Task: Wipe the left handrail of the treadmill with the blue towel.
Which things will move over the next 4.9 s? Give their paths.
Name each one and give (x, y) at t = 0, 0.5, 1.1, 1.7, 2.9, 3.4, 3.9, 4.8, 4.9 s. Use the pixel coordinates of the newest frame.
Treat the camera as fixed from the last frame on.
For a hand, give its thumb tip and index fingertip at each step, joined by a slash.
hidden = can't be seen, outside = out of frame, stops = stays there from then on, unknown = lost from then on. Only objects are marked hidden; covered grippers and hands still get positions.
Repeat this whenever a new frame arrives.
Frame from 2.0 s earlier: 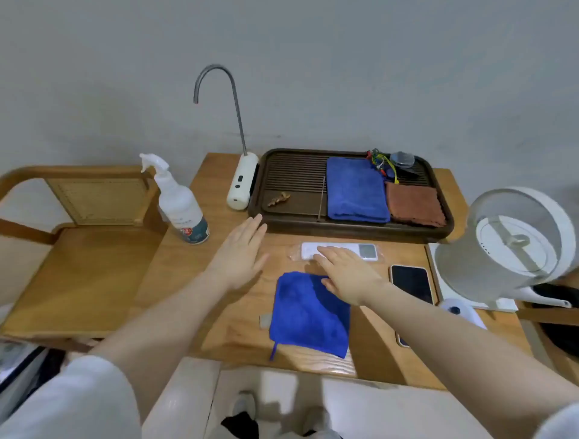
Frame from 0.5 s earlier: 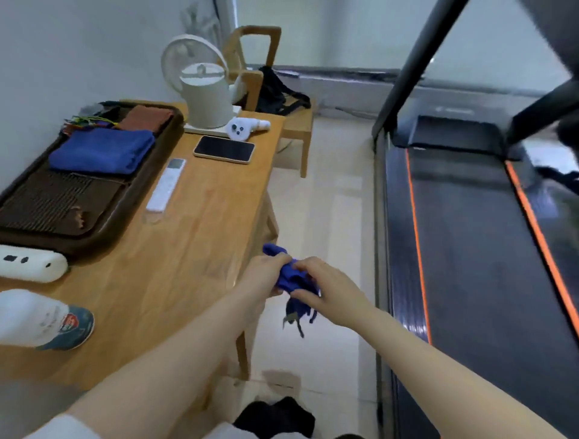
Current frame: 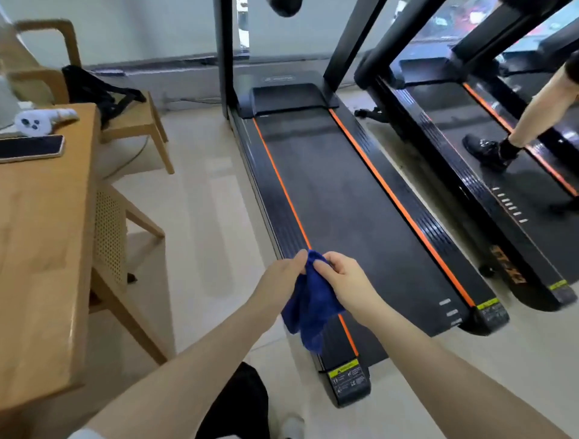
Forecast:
bright blue towel: (312, 300) (357, 243) (365, 158) (407, 12) outside outside outside outside outside
left hand: (304, 251)/(316, 271) (353, 236)/(348, 235) (346, 142)/(343, 156) outside outside outside outside outside outside
right hand: (314, 260)/(312, 271) (367, 183)/(357, 195) (414, 100)/(407, 107) outside outside outside outside outside outside

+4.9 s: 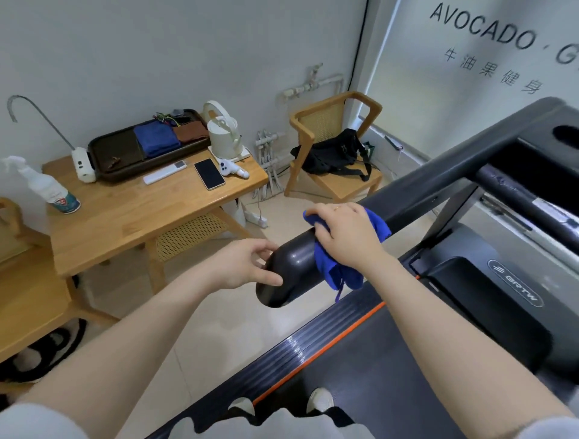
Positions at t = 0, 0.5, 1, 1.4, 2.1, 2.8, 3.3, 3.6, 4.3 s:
bright blue towel: (346, 249) (308, 258) (338, 270) (348, 257) (392, 199) (381, 206) (368, 214) (365, 211) (430, 173)
left hand: (283, 281)/(287, 251) (274, 278)/(274, 269) (284, 279)/(293, 240) (284, 277)/(291, 239) (319, 262)/(303, 215) (349, 249)/(318, 227) (350, 247)/(318, 227) (350, 248)/(315, 234) (352, 252)/(336, 219)
right hand: (317, 217)/(307, 210) (271, 269)/(266, 250) (330, 270)/(353, 262) (349, 259)/(366, 243) (386, 191)/(375, 188) (345, 194)/(349, 198) (332, 202)/(340, 209) (335, 206)/(337, 213) (411, 155)/(414, 167)

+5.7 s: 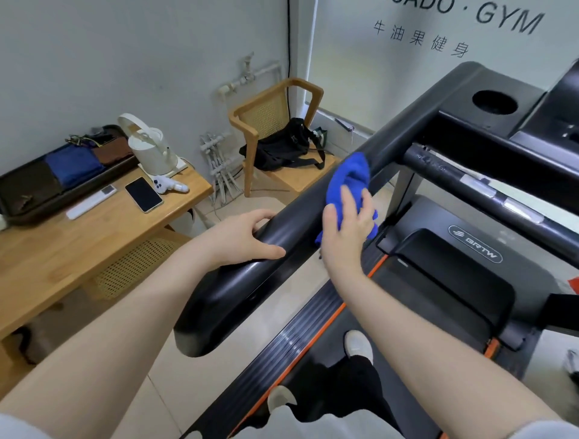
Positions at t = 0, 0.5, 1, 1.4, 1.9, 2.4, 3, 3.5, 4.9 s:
bright blue towel: (349, 190) (371, 158) (331, 173) (321, 181) (347, 158) (345, 168) (395, 133) (406, 113) (361, 197)
left hand: (286, 248)/(281, 209) (323, 224)/(300, 199) (319, 228)/(296, 200) (318, 227)/(291, 203) (318, 229)/(290, 205) (318, 229)/(297, 217) (319, 229)/(305, 187) (373, 173)/(346, 156) (276, 235)/(265, 222)
right hand: (332, 203)/(341, 183) (337, 156)/(337, 159) (313, 187)/(323, 192) (293, 194)/(312, 202) (307, 176)/(322, 183) (316, 185)/(320, 185) (365, 135)/(368, 140) (380, 115)/(391, 124) (360, 197)/(356, 207)

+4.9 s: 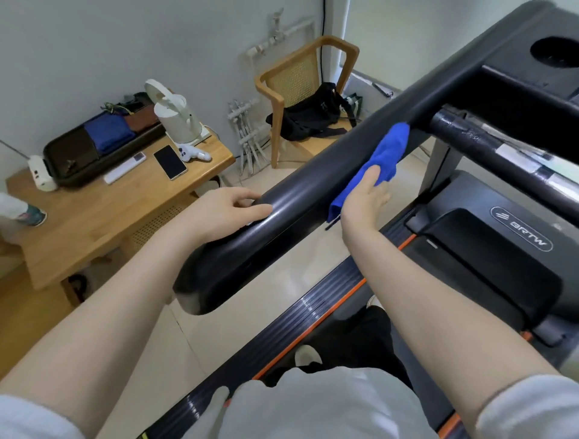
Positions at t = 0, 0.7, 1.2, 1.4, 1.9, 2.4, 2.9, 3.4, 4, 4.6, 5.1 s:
bright blue towel: (375, 167) (382, 114) (407, 90) (465, 52) (475, 36) (544, 7) (524, 21) outside (554, 49) (528, 50) (535, 73)
left hand: (274, 203)/(268, 190) (289, 198)/(271, 196) (371, 120)/(357, 120) (413, 94)/(393, 98) (468, 57)/(425, 85) (476, 69)/(453, 53) (473, 71)/(451, 55) (473, 72)/(452, 56) (480, 65)/(463, 56) (481, 63)/(462, 52) (481, 65)/(461, 57)
right hand: (373, 167)/(370, 179) (361, 113)/(364, 120) (368, 100)/(391, 102) (431, 54)/(447, 64) (411, 67)/(436, 64) (507, 7)/(501, 18) (499, 23)/(492, 15) outside (552, 56)/(541, 72) (511, 56)/(512, 52) (520, 100)/(521, 96)

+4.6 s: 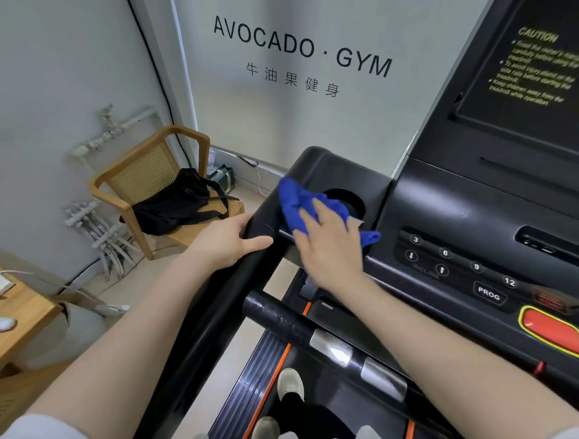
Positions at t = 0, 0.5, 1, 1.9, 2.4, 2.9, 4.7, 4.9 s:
bright blue towel: (312, 213) (326, 231) (330, 217) (337, 220) (318, 234) (309, 251) (272, 292) (281, 281)
left hand: (274, 233)/(261, 211) (275, 235)/(261, 215) (273, 237)/(254, 203) (290, 244)/(292, 190) (276, 225)/(260, 200) (237, 256)/(231, 232) (230, 278)/(225, 241) (230, 278)/(225, 242)
right hand: (298, 225)/(302, 209) (320, 265)/(324, 246) (333, 216)/(336, 222) (344, 202)/(350, 218) (326, 260)/(312, 246) (312, 256)/(299, 244) (276, 279)/(277, 277) (285, 273)/(285, 278)

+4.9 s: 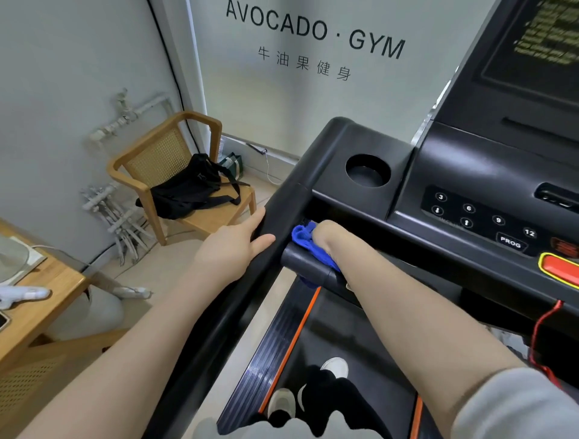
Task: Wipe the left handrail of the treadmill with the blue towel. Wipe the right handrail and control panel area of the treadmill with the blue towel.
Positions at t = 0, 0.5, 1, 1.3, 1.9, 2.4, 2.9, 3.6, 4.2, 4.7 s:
bright blue towel: (310, 242) (313, 248) (311, 253) (360, 280) (440, 335) (402, 315) (404, 313) (549, 326) (575, 410) outside
left hand: (271, 230)/(263, 200) (271, 230)/(263, 201) (269, 229)/(262, 201) (270, 230)/(264, 202) (310, 260)/(322, 224) (323, 286)/(321, 254) (322, 286)/(319, 255) (413, 307)/(413, 260) (523, 383)/(512, 350) (514, 381)/(518, 341)
right hand: (315, 232)/(313, 240) (317, 239)/(314, 238) (298, 252)/(309, 246) (329, 277)/(346, 284) (413, 302)/(431, 317) (369, 281)/(384, 279) (363, 276)/(375, 273) outside/(573, 311) (551, 369)/(548, 379) (569, 364)/outside

